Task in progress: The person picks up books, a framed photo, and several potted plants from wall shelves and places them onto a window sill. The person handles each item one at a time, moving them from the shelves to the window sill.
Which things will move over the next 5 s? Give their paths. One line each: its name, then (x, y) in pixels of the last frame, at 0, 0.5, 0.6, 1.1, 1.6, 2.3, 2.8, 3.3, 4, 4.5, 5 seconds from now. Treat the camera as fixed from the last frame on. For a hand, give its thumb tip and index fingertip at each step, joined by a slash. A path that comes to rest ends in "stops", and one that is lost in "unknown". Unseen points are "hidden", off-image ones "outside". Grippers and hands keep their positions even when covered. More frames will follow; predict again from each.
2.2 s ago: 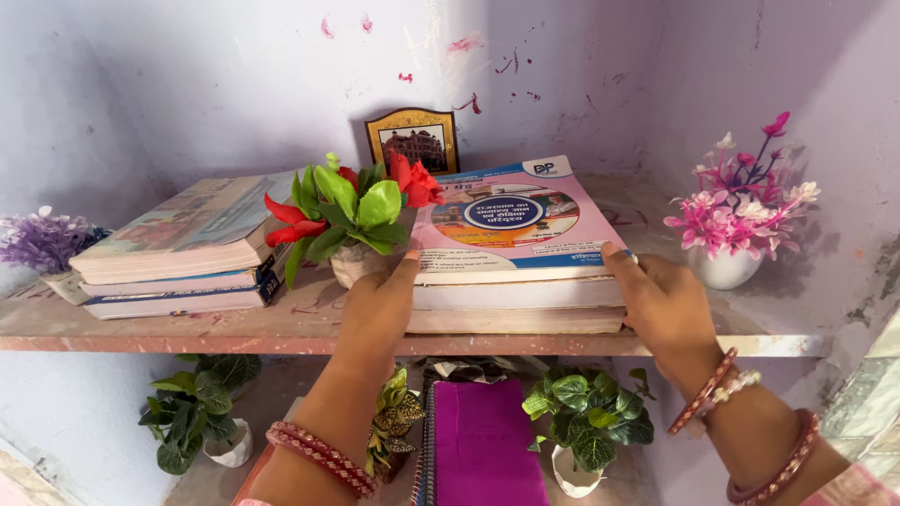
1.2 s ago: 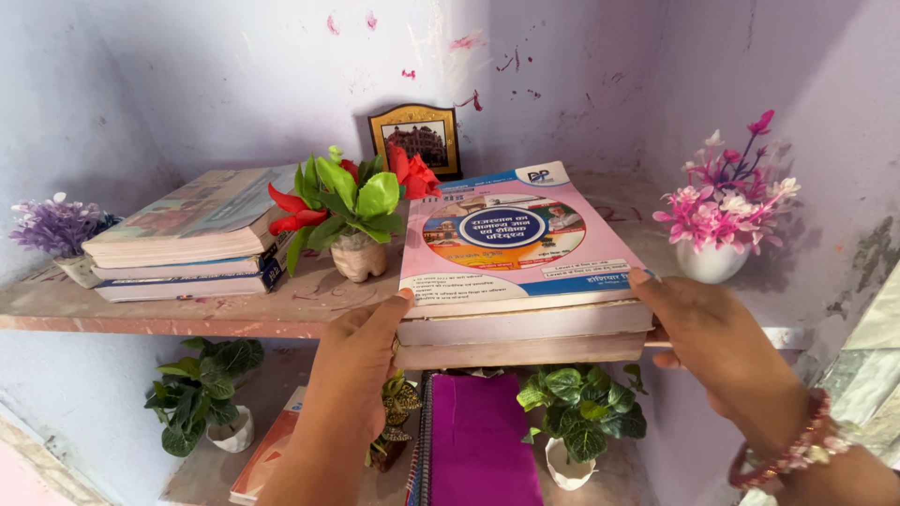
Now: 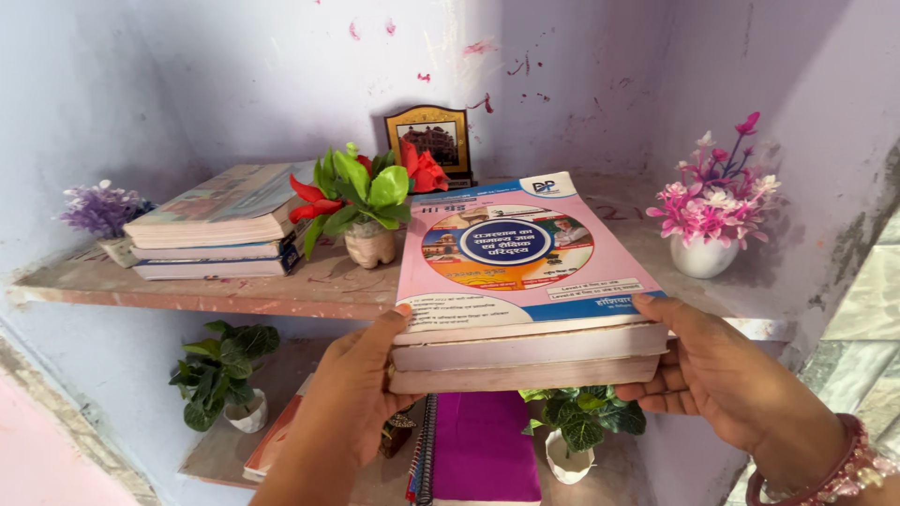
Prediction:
book stack with pink cover: (517, 278) (522, 279) (522, 278) (510, 286) (519, 292) (517, 286) (519, 336) (479, 407) outside outside outside
left hand: (399, 309)/(418, 329) (423, 275)/(429, 284) (424, 273)/(430, 281) (412, 288)/(427, 296) (431, 269)/(444, 285) (431, 292)/(434, 301) (447, 341)/(443, 357) (392, 436)/(387, 414) outside outside unknown
right hand: (649, 293)/(624, 334) (636, 261)/(609, 287) (628, 262)/(605, 276) (626, 291)/(611, 295) (597, 259)/(575, 282) (598, 289)/(573, 288) (595, 344)/(572, 315) (580, 452)/(551, 393) outside/(753, 463) outside outside

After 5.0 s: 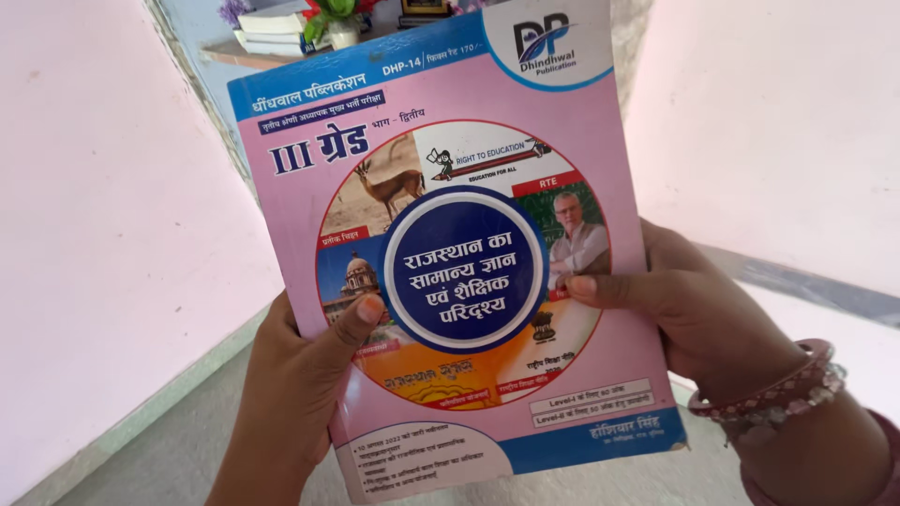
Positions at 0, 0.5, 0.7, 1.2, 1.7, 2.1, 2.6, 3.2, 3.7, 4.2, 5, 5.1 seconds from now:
book stack with pink cover: (461, 260) (821, 399) outside outside outside outside outside outside outside outside outside outside
left hand: (370, 297)/(371, 275) (729, 490)/(651, 402) outside/(806, 402) outside outside outside outside outside outside outside outside outside
right hand: (576, 274)/(548, 236) outside outside outside outside outside outside outside outside outside outside outside

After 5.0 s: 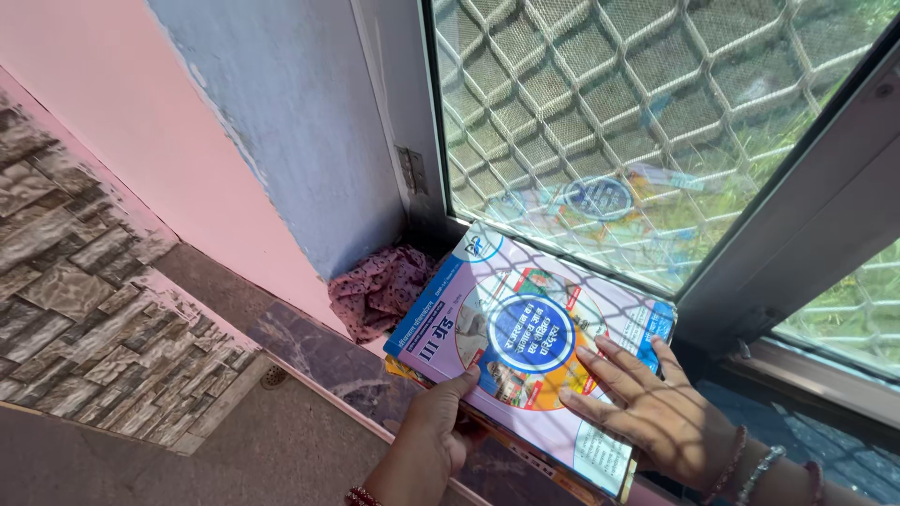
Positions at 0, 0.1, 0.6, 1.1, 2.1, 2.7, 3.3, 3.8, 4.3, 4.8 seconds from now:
book stack with pink cover: (529, 354) (522, 353) (495, 345) (475, 328) (457, 300) (447, 316) (447, 316) hidden hidden hidden
left hand: (473, 369)/(474, 372) (465, 367)/(466, 369) (437, 353)/(437, 360) (420, 339)/(423, 351) (388, 375)/(374, 364) (163, 394)/(199, 350) outside outside outside outside
right hand: (622, 428)/(569, 396) (611, 425)/(557, 393) (581, 421)/(522, 380) (545, 385)/(500, 356) (538, 394)/(493, 320) (272, 345)/(255, 297) outside outside outside outside

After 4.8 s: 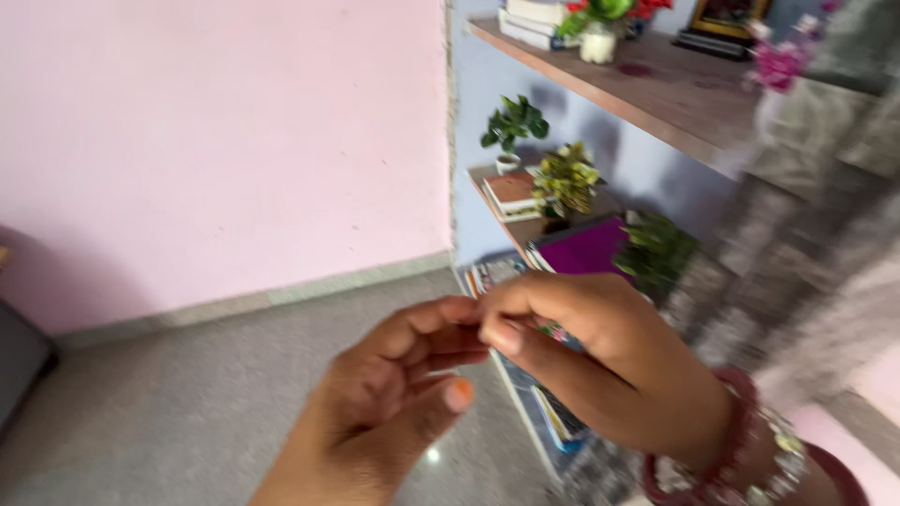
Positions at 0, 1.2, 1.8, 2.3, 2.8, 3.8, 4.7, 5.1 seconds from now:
book stack with newspaper cover: (534, 21) (534, 21) (534, 21) (534, 21) outside (562, 14) (530, 9) (520, 9)
left hand: (473, 384)/(483, 312) (460, 90)/(474, 82) (481, 45)/(498, 40) (499, 23)/(509, 15) outside outside/(517, 18) outside/(488, 23) outside/(481, 18)
right hand: (500, 331)/(489, 339) (490, 54)/(490, 60) (525, 55)/(538, 60) (526, 31)/(541, 32) (566, 10)/(577, 32) (588, 13)/(596, 45) (553, 18)/(549, 46) outside/(539, 37)

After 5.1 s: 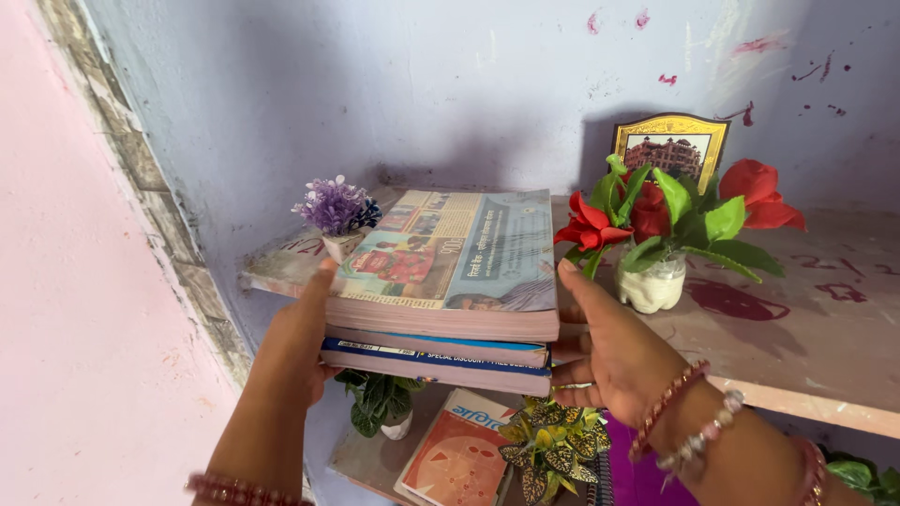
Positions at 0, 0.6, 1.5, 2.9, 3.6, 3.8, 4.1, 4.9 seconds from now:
book stack with newspaper cover: (447, 281) (440, 306) (449, 336) outside outside hidden hidden hidden
left hand: (326, 265)/(336, 299) (310, 311)/(331, 333) (374, 335)/(389, 362) outside unknown
right hand: (560, 266)/(530, 326) (543, 313)/(517, 346) (528, 350)/(502, 360) outside/(572, 452) outside unknown

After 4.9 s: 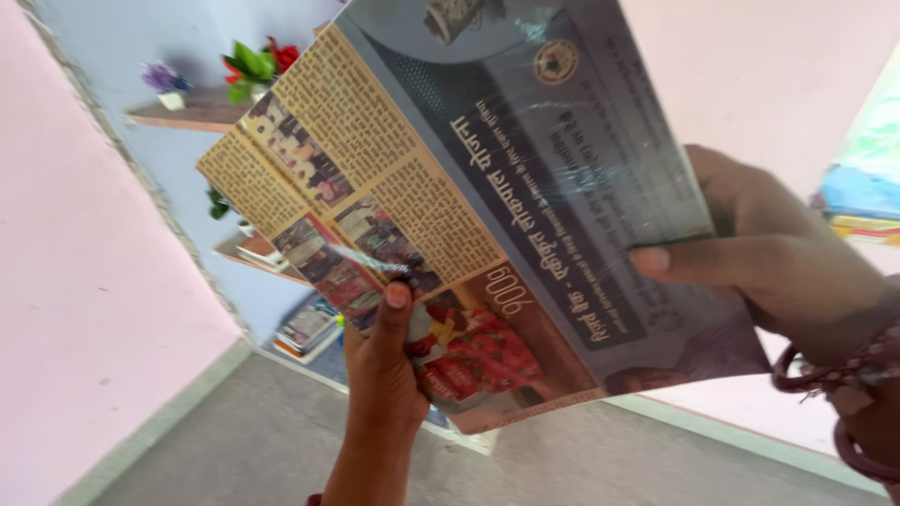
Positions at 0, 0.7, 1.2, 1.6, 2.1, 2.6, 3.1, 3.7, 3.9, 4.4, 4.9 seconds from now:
book stack with newspaper cover: (485, 204) (730, 172) (788, 198) outside outside outside outside outside outside outside outside
left hand: (393, 293)/(390, 258) (632, 259)/(608, 231) (713, 275)/(681, 258) (859, 250)/(807, 242) outside outside outside outside outside outside outside
right hand: (643, 269)/(618, 204) outside/(897, 158) outside outside outside outside outside outside outside outside outside

